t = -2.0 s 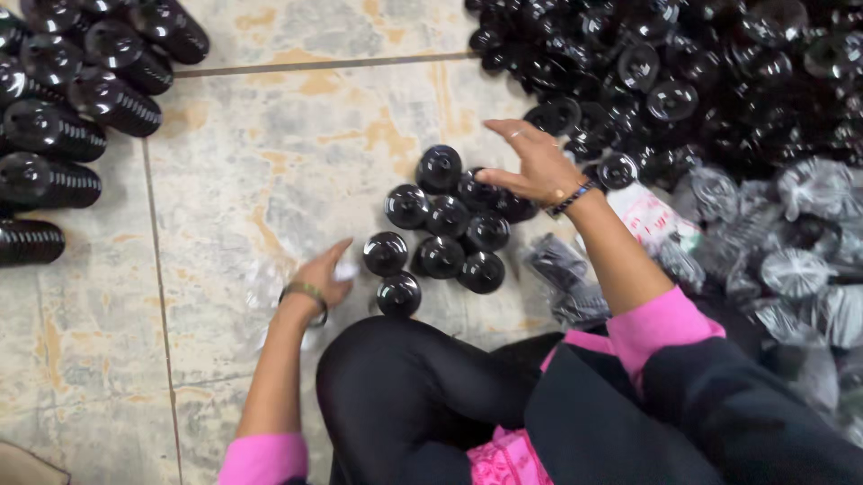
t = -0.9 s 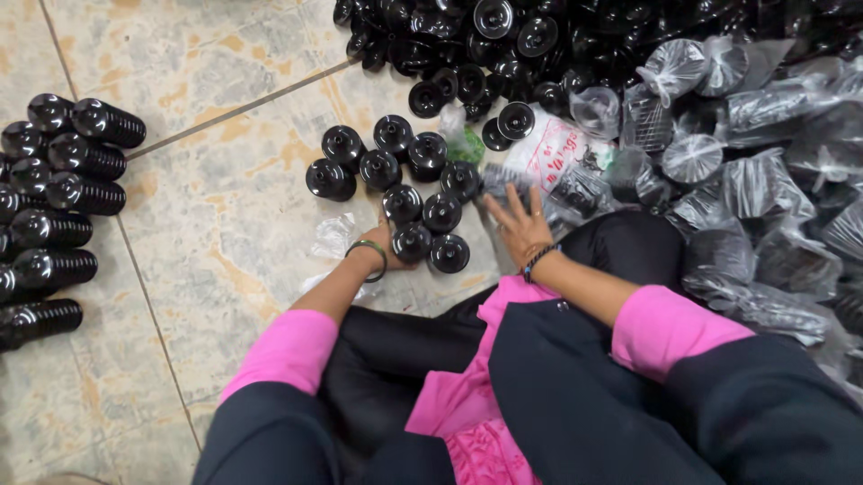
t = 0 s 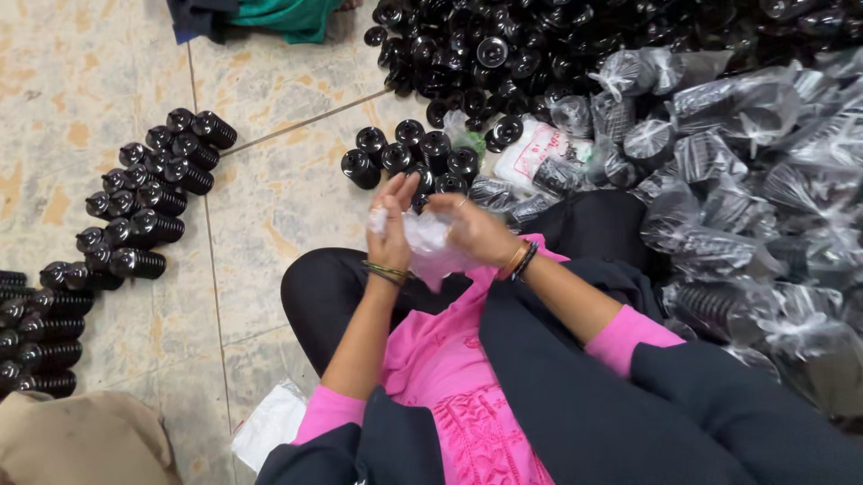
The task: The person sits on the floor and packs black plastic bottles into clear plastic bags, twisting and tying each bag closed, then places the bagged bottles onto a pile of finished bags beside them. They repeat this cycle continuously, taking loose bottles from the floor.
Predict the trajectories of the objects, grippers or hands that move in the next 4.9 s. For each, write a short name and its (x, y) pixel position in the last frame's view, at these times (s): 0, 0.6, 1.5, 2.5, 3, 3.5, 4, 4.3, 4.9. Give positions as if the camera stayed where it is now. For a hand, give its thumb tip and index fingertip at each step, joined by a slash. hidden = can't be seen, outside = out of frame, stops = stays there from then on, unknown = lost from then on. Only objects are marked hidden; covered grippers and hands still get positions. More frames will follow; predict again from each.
black ribbed plastic bottle: (448, 236) (448, 236) (448, 236) (452, 250) (449, 264) (444, 226) (478, 263) (468, 263) (454, 274)
bunch of clear plastic bags: (425, 245) (435, 275) (442, 298) (449, 276) (446, 310) (396, 296) (430, 326) (435, 321) (432, 316)
clear plastic bag: hidden (449, 276) (453, 281) (451, 254) (450, 268) (449, 231) (474, 261) (466, 260) (453, 270)
left hand: (388, 198)/(398, 176) (425, 221)/(425, 214) (435, 251)/(450, 261) (432, 252)/(426, 254) (425, 237)/(436, 236) (423, 242)/(415, 243) (470, 264)/(467, 264) (464, 262)/(452, 264) (450, 261)/(447, 265)
right hand: (443, 243)/(438, 205) (450, 215)/(444, 220) (468, 232)/(469, 241) (454, 233)/(465, 235) (464, 234)/(462, 237) (497, 233)/(499, 233) (475, 241)/(475, 237) (469, 279)/(458, 247) (461, 276)/(466, 273)

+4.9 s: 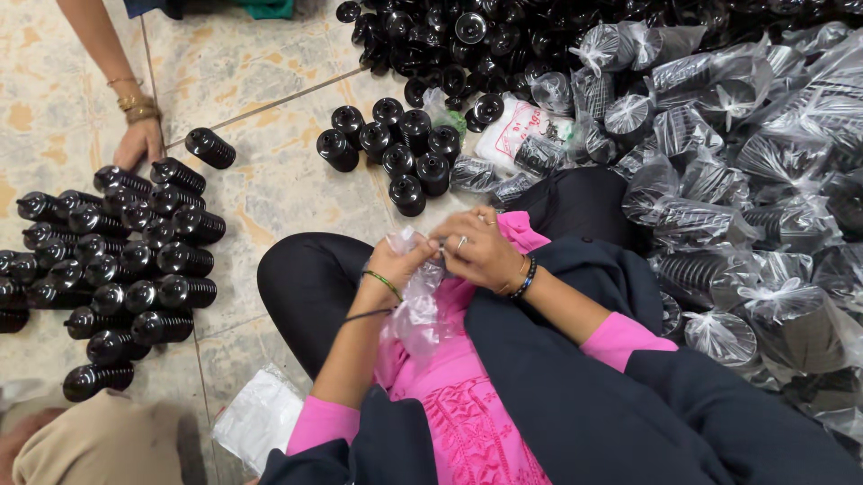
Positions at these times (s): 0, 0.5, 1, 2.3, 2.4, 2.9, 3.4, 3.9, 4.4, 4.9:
black ribbed plastic bottle: (438, 256) (441, 253) (446, 248) (429, 227) (429, 229) (439, 238) (439, 239) (441, 233) (455, 253) (443, 245)
bunch of clear plastic bags: (418, 299) (406, 283) (415, 286) (423, 295) (420, 292) (428, 298) (426, 298) (411, 288) (425, 298) (409, 292)
clear plastic bag: (438, 252) (440, 250) (446, 245) (431, 229) (431, 231) (440, 239) (440, 240) (442, 233) (453, 250) (443, 241)
left hand: (434, 243)/(431, 247) (442, 238)/(425, 249) (443, 250)/(433, 251) (438, 235)/(427, 243) (440, 239)/(428, 247) (440, 243)/(433, 250) (433, 242)/(427, 248) (416, 237)/(400, 234) (446, 245)/(440, 243) (438, 245)/(433, 240)
right hand: (447, 257)/(452, 253) (454, 248)/(459, 244) (453, 244)/(458, 238) (451, 242)/(446, 232) (447, 244)/(445, 238) (454, 243)/(460, 242) (462, 241)/(462, 230) (467, 225)/(475, 229) (459, 229)/(455, 226) (453, 245)/(436, 214)

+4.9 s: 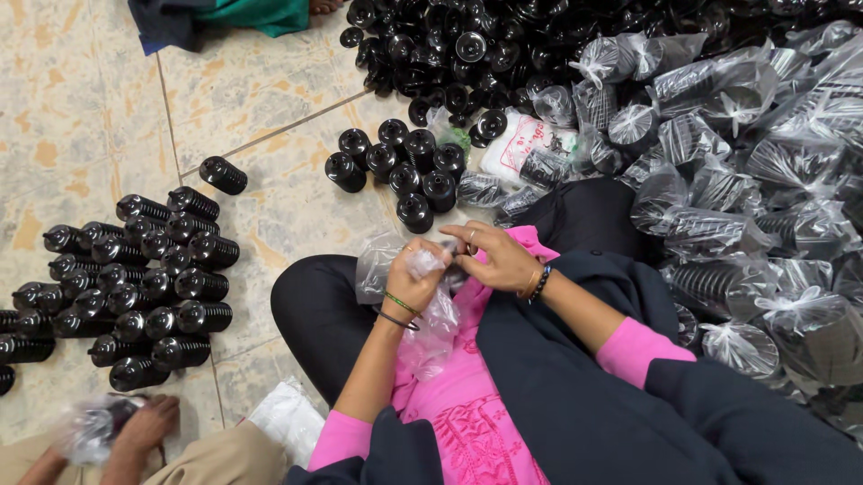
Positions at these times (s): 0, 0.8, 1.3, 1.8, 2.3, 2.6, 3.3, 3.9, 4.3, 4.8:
black ribbed plastic bottle: (452, 263) (454, 278) (454, 267) (497, 205) (560, 145) (552, 136) stops
black ribbed plastic bottle: (440, 190) (440, 190) (440, 190) (440, 190) (440, 190) (440, 190) (447, 221) stops
bunch of clear plastic bags: (421, 310) (402, 289) (443, 315) (431, 304) (428, 307) (426, 312) (428, 303) (433, 295) (437, 297) (455, 348)
clear plastic bag: (452, 259) (454, 275) (453, 264) (498, 202) (560, 145) (552, 136) stops
clear plastic bag: hidden hidden hidden hidden hidden hidden hidden hidden (452, 278) (473, 326)
left hand: (447, 261)/(442, 257) (450, 279)/(450, 265) (448, 258)/(446, 258) (429, 244)/(431, 244) (410, 236)/(417, 252) (411, 254)/(415, 251) (418, 239)/(418, 249) (422, 243)/(431, 256) (440, 257)/(449, 262) (433, 281)/(427, 311)
right hand: (463, 261)/(445, 231) (464, 264)/(465, 262) (458, 269)/(458, 256) (526, 181)/(520, 181) (508, 177)/(509, 159) (490, 179)/(487, 166) (448, 225)/(445, 213) (450, 239)/(455, 249) (465, 219)/(468, 229) (492, 261)/(491, 267)

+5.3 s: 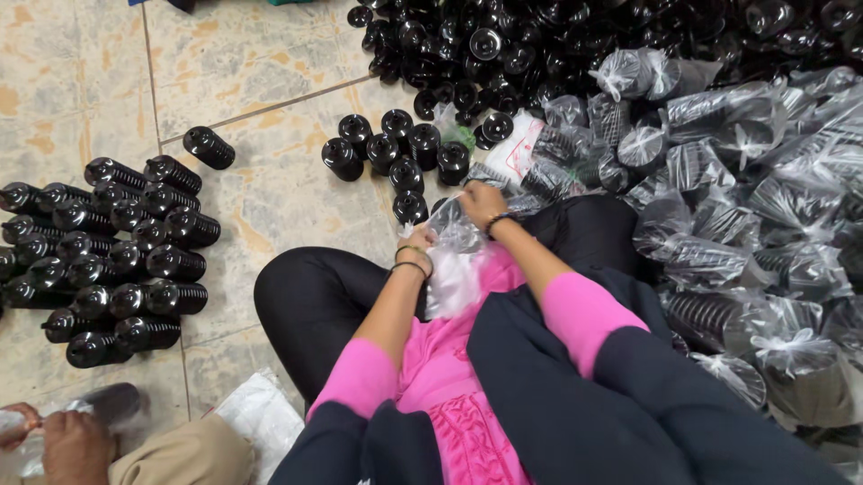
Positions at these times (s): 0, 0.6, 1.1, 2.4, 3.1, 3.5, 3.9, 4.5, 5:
black ribbed plastic bottle: (454, 222) (451, 228) (453, 278) (468, 303) (462, 308) (456, 294) (436, 252) (463, 295) (454, 296)
bunch of clear plastic bags: (452, 276) (458, 273) (416, 298) (421, 335) (394, 283) (429, 314) (426, 319) (407, 324) (400, 305)
clear plastic bag: (454, 229) (452, 231) (447, 271) (466, 290) (460, 293) (456, 284) (438, 249) (463, 286) (454, 289)
left hand: (432, 222)/(439, 229) (435, 225)/(430, 231) (427, 230)/(431, 237) (453, 273)/(441, 274) (439, 275)/(442, 265) (445, 265)/(436, 266) (440, 253)/(438, 256) (453, 263)/(450, 267) (445, 275)/(441, 268)
right hand: (446, 185)/(456, 183) (456, 218)/(456, 216) (465, 218)/(463, 220) (456, 287)/(465, 281) (459, 261)/(465, 265) (457, 267)/(453, 258) (461, 261)/(458, 256) (470, 260)/(471, 254) (462, 268)/(458, 266)

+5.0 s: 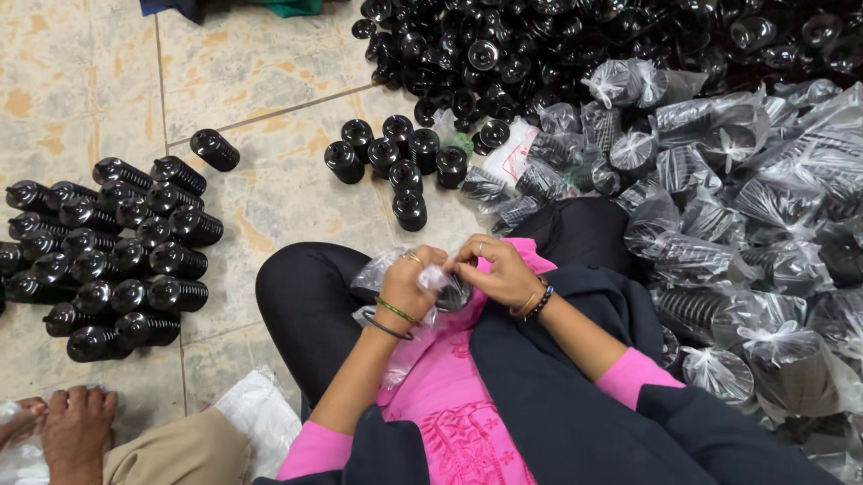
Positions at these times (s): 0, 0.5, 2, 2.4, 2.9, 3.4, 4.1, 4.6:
black ribbed plastic bottle: (452, 290) (450, 295) (443, 281) (456, 254) (614, 165) (573, 162) stops
black ribbed plastic bottle: (409, 210) (409, 210) (409, 210) (409, 210) (409, 210) (420, 221) (427, 225) (427, 225)
bunch of clear plastic bags: (398, 303) (374, 297) (416, 333) (407, 319) (415, 288) (421, 287) (433, 281) (436, 299)
clear plastic bag: (452, 286) (450, 292) (443, 278) (456, 251) (614, 165) (573, 162) stops
left hand: (443, 275)/(439, 266) (438, 280)/(438, 267) (435, 259)/(433, 263) (435, 246)/(429, 251) (371, 219)/(392, 224) (367, 223)/(393, 219) (419, 237)/(415, 241) (426, 241)/(425, 251)
right hand: (459, 267)/(456, 266) (460, 268)/(456, 267) (446, 265)/(453, 265) (481, 236)/(480, 227) (572, 176)/(585, 160) (417, 236)/(411, 227) (445, 232)/(440, 230) (449, 240)/(444, 241)

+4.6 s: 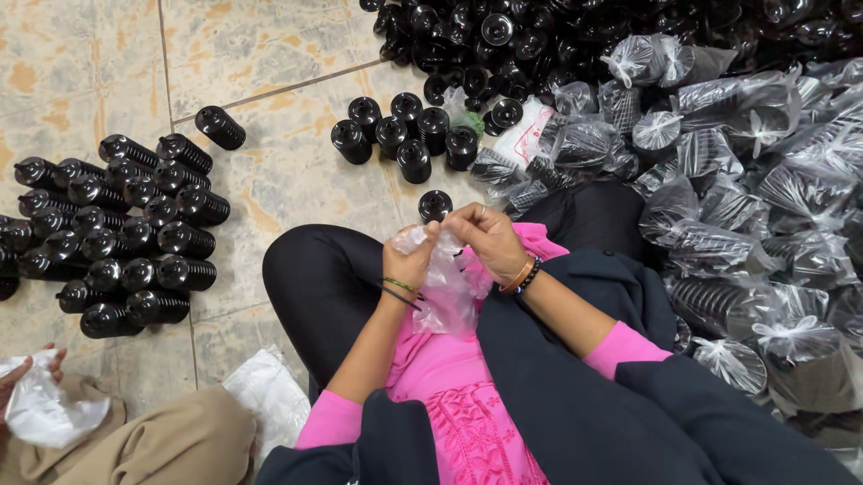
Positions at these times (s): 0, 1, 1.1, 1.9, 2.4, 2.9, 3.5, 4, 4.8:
black ribbed plastic bottle: (434, 207) (434, 207) (434, 207) (437, 214) (427, 234) (442, 219) (468, 254) (459, 263) (446, 245)
bunch of clear plastic bags: (442, 283) (419, 341) (414, 330) (430, 264) (412, 280) (403, 287) (423, 318) (423, 317) (429, 306)
clear plastic bag: (448, 269) (447, 320) (441, 311) (436, 221) (428, 231) (441, 219) (466, 252) (458, 257) (445, 246)
left hand: (433, 224)/(432, 234) (418, 286)/(409, 308) (410, 282)/(412, 293) (424, 207)/(419, 204) (407, 188)/(417, 196) (418, 223)/(413, 224) (462, 257)/(451, 256) (446, 253)/(438, 256) (439, 244)/(436, 250)
right hand: (457, 224)/(452, 224) (482, 291)/(473, 292) (475, 280)/(474, 284) (452, 219)/(447, 205) (458, 195)/(458, 199) (483, 213)/(491, 211) (473, 211)/(476, 209) (458, 256)/(445, 232) (453, 257)/(454, 253)

